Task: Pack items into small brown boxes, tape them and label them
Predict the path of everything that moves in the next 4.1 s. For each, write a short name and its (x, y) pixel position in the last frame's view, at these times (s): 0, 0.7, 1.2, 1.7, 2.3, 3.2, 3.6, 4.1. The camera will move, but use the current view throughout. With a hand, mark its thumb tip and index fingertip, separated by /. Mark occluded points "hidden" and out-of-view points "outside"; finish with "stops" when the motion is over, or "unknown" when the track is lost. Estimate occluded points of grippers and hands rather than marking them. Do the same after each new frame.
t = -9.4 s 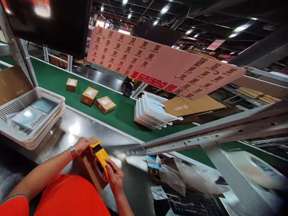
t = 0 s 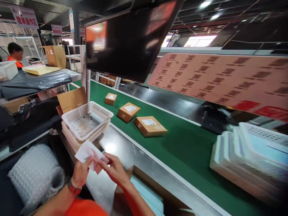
small white envelope: (91, 155) (57, 127) (59, 121) (60, 121) (56, 124) (53, 126) (54, 123) (59, 118)
small clear plastic packet: hidden (83, 130) (83, 130) (86, 132) (86, 133) (87, 136) (87, 134) (90, 125)
right hand: (99, 158)/(100, 162) (77, 129)/(75, 124) (87, 131)/(82, 131) (89, 140)/(88, 137) unknown

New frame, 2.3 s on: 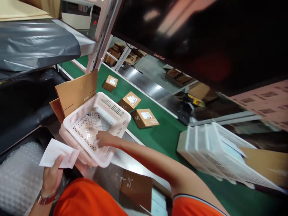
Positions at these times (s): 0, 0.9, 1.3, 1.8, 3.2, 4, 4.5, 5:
small white envelope: (59, 155) (56, 158) (60, 156) (75, 151) (66, 144) (90, 149) outside outside
small clear plastic packet: (95, 141) (96, 143) (97, 142) (110, 139) (93, 144) (127, 162) outside hidden
left hand: (65, 158)/(57, 146) (62, 161)/(56, 150) (61, 155)/(60, 147) (78, 151)/(71, 139) (68, 142)/(61, 132) (92, 149)/(86, 138) outside/(155, 204) unknown

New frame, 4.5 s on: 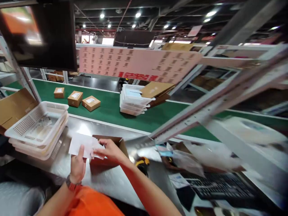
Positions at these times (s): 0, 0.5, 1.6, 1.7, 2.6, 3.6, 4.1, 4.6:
small white envelope: (84, 146) (139, 172) (124, 178) (124, 179) (124, 180) (130, 181) (121, 174) (120, 182)
right hand: (93, 151)/(96, 150) (150, 185)/(140, 178) (132, 182)/(130, 182) (131, 183)/(130, 181) (129, 183)/(128, 177) (129, 180)/(130, 189) (123, 176)/(125, 173) (125, 184)/(123, 180)

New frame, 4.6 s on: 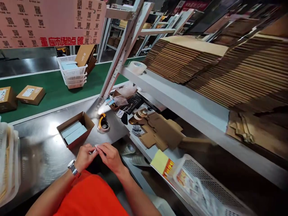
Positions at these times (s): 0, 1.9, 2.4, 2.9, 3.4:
small white envelope: (95, 149) (104, 161) (78, 152) (79, 130) (87, 119)
left hand: (98, 150)/(99, 154) (98, 154)/(96, 151) (73, 150)/(70, 146) (65, 135)/(62, 129) (61, 143)/(57, 135)

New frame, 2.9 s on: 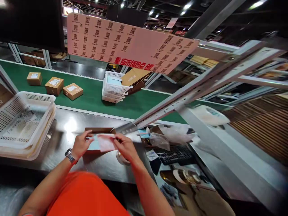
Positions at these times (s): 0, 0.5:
small white envelope: (106, 143) (114, 136)
left hand: (92, 139)/(90, 132) (81, 142)/(80, 133)
right hand: (113, 138)/(112, 141) (114, 138)/(114, 134)

